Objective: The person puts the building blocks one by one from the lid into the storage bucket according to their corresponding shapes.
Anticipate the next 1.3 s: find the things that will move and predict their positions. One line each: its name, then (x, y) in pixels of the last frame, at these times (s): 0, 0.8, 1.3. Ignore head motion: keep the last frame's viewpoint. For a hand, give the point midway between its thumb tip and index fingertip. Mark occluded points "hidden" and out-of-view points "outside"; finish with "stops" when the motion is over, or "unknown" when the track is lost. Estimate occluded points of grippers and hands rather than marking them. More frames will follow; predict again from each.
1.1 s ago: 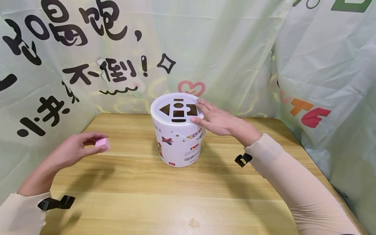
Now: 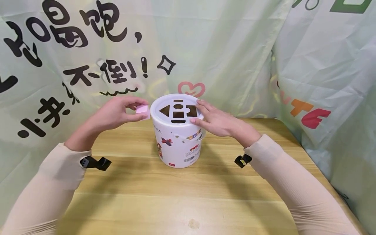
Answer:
pink cube block: (143, 112) (175, 108) (179, 112)
left hand: (150, 112) (182, 108) (186, 112)

